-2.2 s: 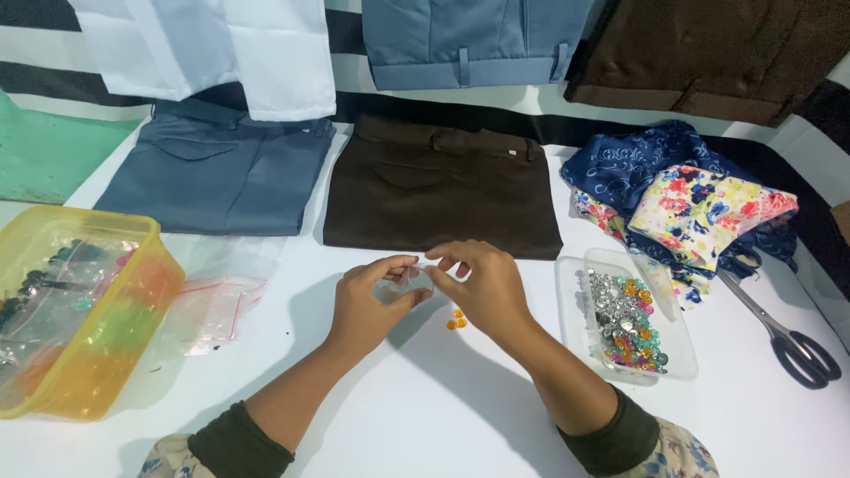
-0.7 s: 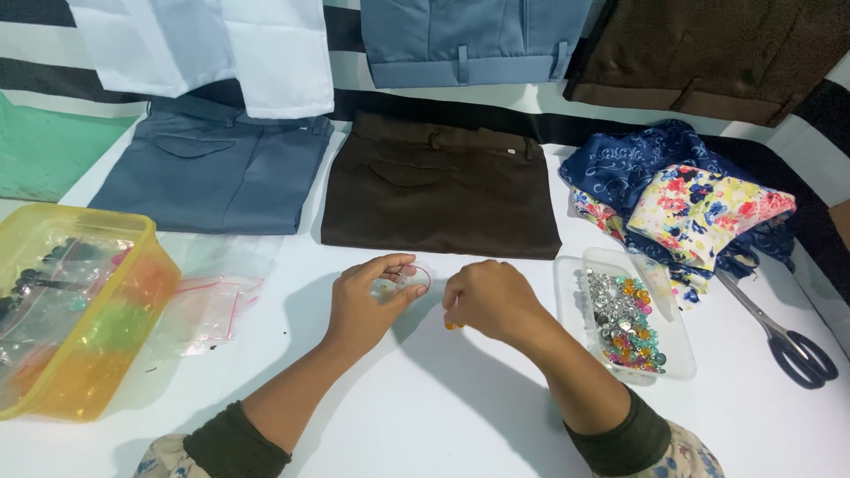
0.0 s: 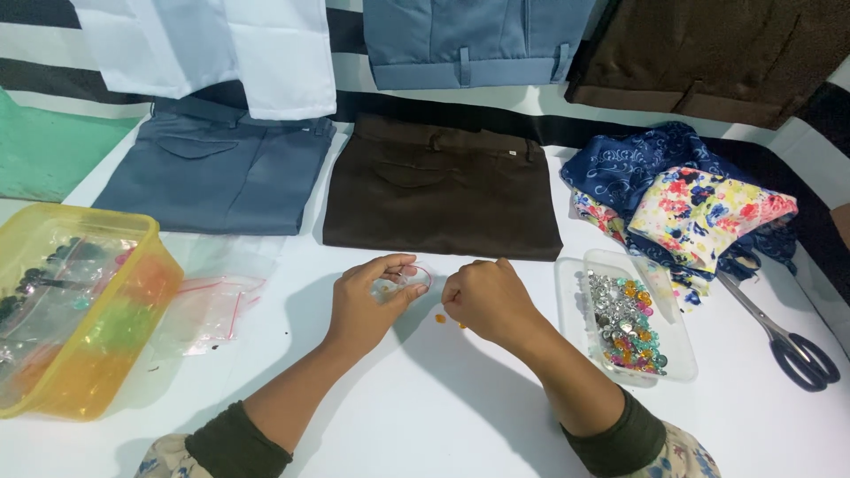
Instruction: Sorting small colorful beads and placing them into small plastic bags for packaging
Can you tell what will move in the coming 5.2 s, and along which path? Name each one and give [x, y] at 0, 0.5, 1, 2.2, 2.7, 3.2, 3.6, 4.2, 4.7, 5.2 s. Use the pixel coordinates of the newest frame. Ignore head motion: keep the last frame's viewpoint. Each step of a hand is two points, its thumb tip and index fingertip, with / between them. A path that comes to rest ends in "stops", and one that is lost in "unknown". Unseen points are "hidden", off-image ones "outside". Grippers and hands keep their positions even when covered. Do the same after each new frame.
small clear zip bag: [402, 281] [403, 282] [405, 282] [400, 278] [396, 272] [410, 277] [412, 278] [422, 277] [406, 278] [291, 317]
orange bead: [464, 325] [464, 325] [464, 325] [464, 325] [452, 294] [440, 259] hidden hidden hidden hidden
left hand: [425, 287]/[413, 263] [424, 289]/[414, 265] [427, 292]/[416, 264] [420, 284]/[409, 259] [418, 278]/[402, 250] [419, 284]/[408, 250] [416, 283]/[407, 249] [438, 315]/[432, 288] [419, 307]/[413, 297] [315, 342]/[316, 333]
right hand: [458, 306]/[457, 317] [443, 312]/[439, 313] [438, 268]/[437, 253] [453, 298]/[447, 289] [462, 323]/[456, 316] [439, 269]/[437, 252] [432, 276]/[426, 252] [441, 260]/[437, 235] [425, 257]/[421, 234] [303, 280]/[288, 260]

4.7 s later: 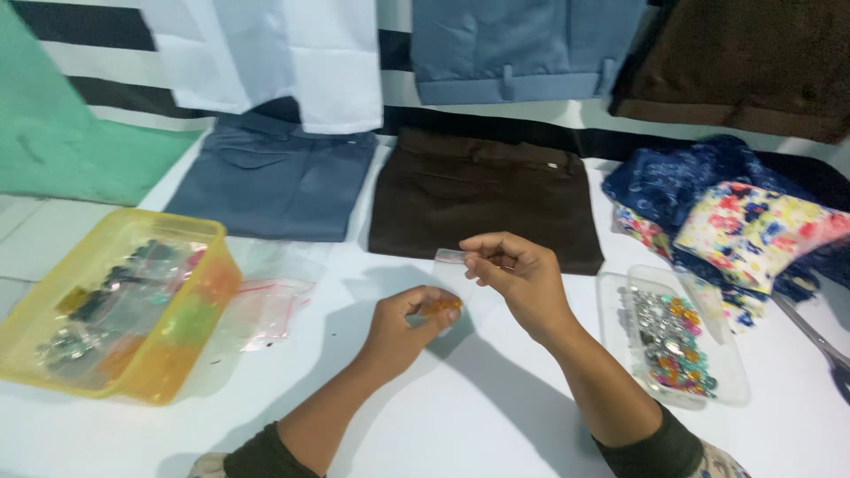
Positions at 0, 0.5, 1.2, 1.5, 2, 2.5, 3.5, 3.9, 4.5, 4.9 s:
small clear zip bag: [448, 285] [341, 318] [32, 319] [75, 351] [99, 358] hidden hidden hidden hidden hidden
left hand: [460, 314]/[453, 304] [363, 342]/[363, 334] outside [5, 343]/outside [48, 347]/[58, 350] [94, 298]/[91, 274] [646, 350]/[652, 342] [649, 344]/[649, 350] [654, 347]/[655, 351] [638, 327]/[646, 318]
right hand: [467, 266]/[464, 244] [354, 284]/[341, 265] [85, 308]/[69, 272] [106, 342]/[103, 354] [119, 364]/[122, 360] [326, 293]/[326, 285] [697, 337]/[680, 323] [679, 372]/[669, 361] [686, 365]/[678, 353] [677, 310]/[682, 297]

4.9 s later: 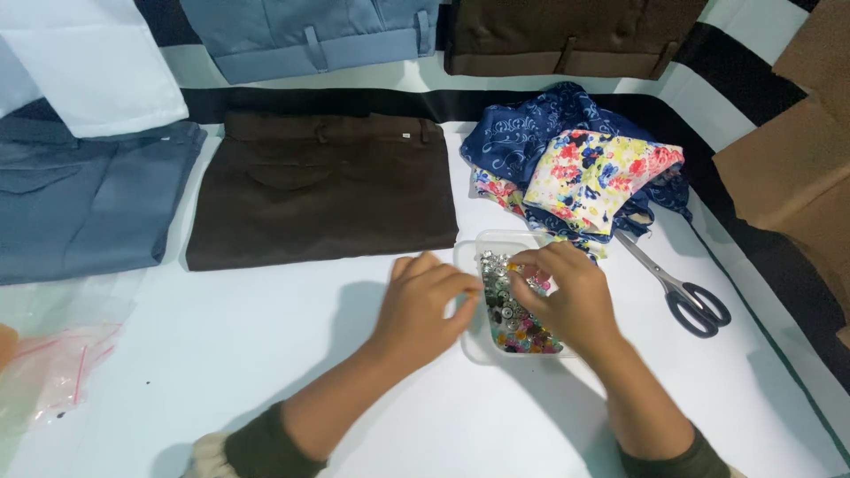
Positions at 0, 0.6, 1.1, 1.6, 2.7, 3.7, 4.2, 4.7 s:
orange bead: [474, 291] [356, 318] [352, 317] stops
orange bead: [513, 267] [366, 318] stops
left hand: [472, 302]/[477, 292] [346, 323]/[354, 302] [342, 322]/[350, 314] [341, 320]/[349, 315] [525, 264]/[526, 271] [341, 338]/[338, 329] [341, 342]/[344, 327] [420, 343]/[424, 334]
right hand: [511, 275]/[512, 262] [370, 329]/[364, 317] [371, 324]/[365, 319] [369, 329]/[362, 316] [549, 272]/[546, 266] [370, 330]/[371, 325] [358, 333]/[349, 325] [492, 289]/[484, 283]

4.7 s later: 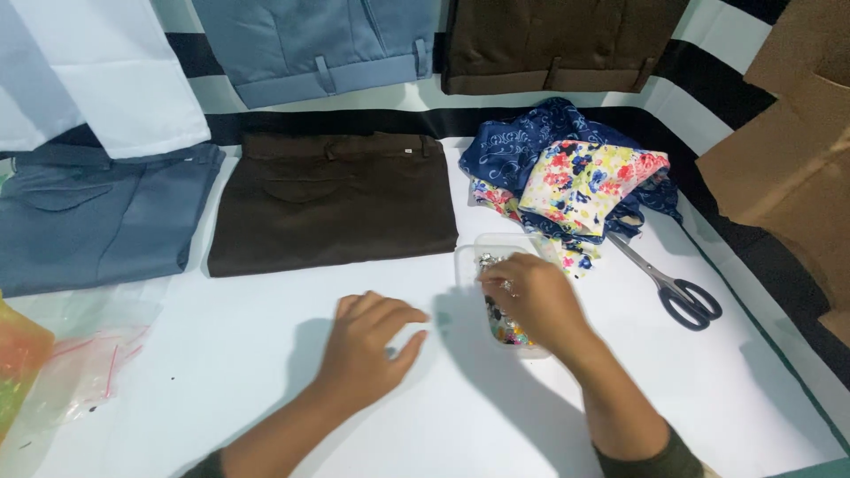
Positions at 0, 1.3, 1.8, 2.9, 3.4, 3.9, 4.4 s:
orange bead: hidden hidden [415, 316] [351, 342] stops
orange bead: hidden hidden [492, 267] [365, 339] stops
left hand: [422, 332]/[425, 324] [496, 317]/[499, 311] [419, 318]/[411, 311] [349, 348]/[351, 333] [436, 348]/[446, 346] [525, 304]/[539, 298] [522, 304]/[539, 298]
right hand: [489, 284]/[481, 279] [525, 334]/[518, 318] [494, 269]/[499, 265] [368, 344]/[370, 333] [483, 313]/[483, 309] [555, 323]/[547, 319] [553, 319]/[549, 315]

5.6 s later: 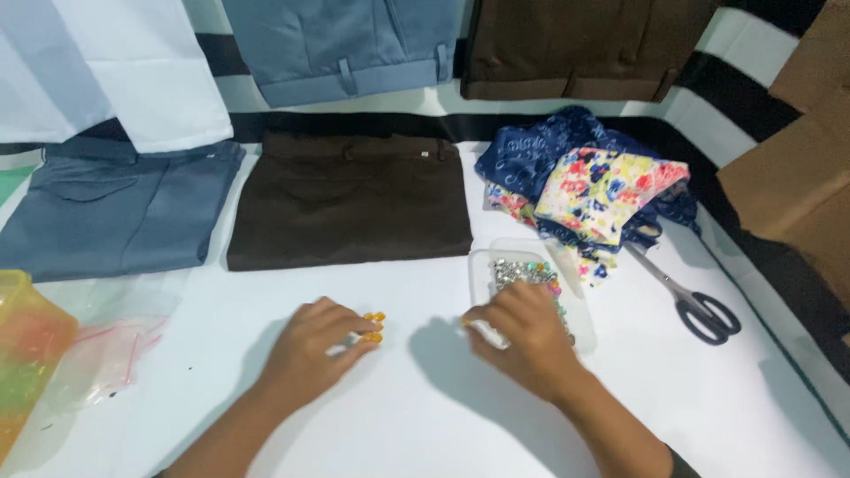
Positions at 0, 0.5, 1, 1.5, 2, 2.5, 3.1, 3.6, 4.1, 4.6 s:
small clear zip bag: hidden hidden hidden [98, 367] [96, 368] [86, 383] [286, 294] [290, 306] [293, 303] [298, 311]
orange bead: [369, 337] [364, 354] stops
orange bead: [465, 321] [379, 348] stops
left hand: [378, 345]/[375, 332] [360, 364]/[358, 353] [286, 327]/[286, 310] [94, 406]/[87, 371] [82, 396]/[95, 383] [100, 372]/[90, 365] [301, 289]/[302, 286] [292, 300]/[282, 303] [296, 301]/[286, 303] [319, 325]/[297, 306]
right hand: [466, 323]/[465, 320] [376, 349]/[373, 341] [347, 353]/[343, 352] [165, 407]/[127, 414] [133, 372]/[128, 368] [123, 364]/[99, 357] [314, 283]/[291, 268] [300, 296]/[294, 287] [299, 293]/[296, 298] [302, 316]/[309, 304]

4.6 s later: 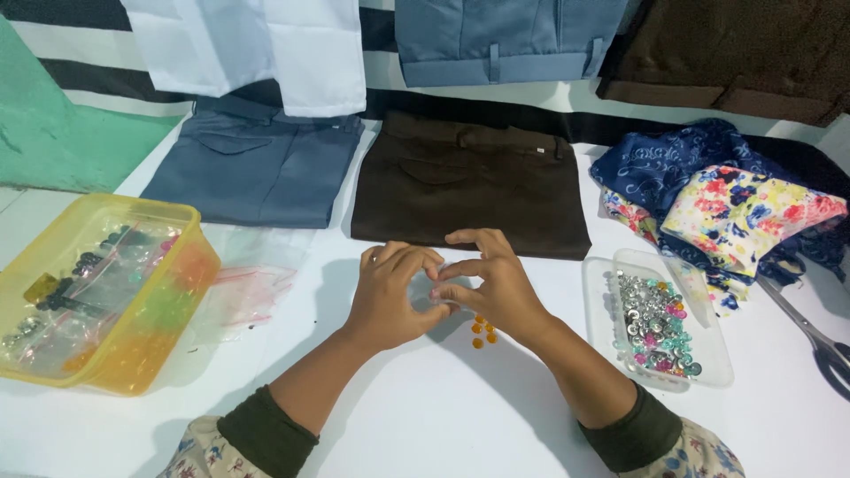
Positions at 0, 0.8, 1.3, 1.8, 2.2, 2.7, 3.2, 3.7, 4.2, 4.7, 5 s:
small clear zip bag: [433, 287] [435, 282] [435, 282] [435, 281] [435, 280] [438, 283] [437, 284] [440, 285] [440, 286] [437, 283] [410, 262]
orange bead: [477, 307] [477, 307] [476, 305] [441, 272] hidden hidden hidden hidden hidden hidden hidden
orange bead: [487, 308] [487, 308] [487, 308] [487, 308] [487, 308] [487, 308] [487, 308] [487, 308] [468, 291] [445, 271] hidden
orange bead: [479, 319] [479, 319] [479, 319] [479, 319] [479, 319] [475, 317] [460, 272] hidden hidden hidden hidden
left hand: [446, 304]/[433, 282] [452, 300]/[439, 266] [452, 302]/[439, 263] [458, 304]/[441, 262] [456, 300]/[439, 262] [457, 303]/[441, 264] [460, 305]/[442, 266] [461, 307]/[445, 268] [459, 309]/[443, 269] [460, 304]/[443, 262] [439, 272]/[415, 236]
right hand: [434, 292]/[441, 282] [483, 294]/[478, 291] [477, 304]/[476, 296] [451, 274]/[446, 267] [484, 283]/[479, 281] [479, 315]/[478, 315] [468, 276]/[463, 271] [495, 294]/[491, 297] [493, 289]/[490, 289] [454, 278]/[448, 272] [473, 313]/[466, 310]

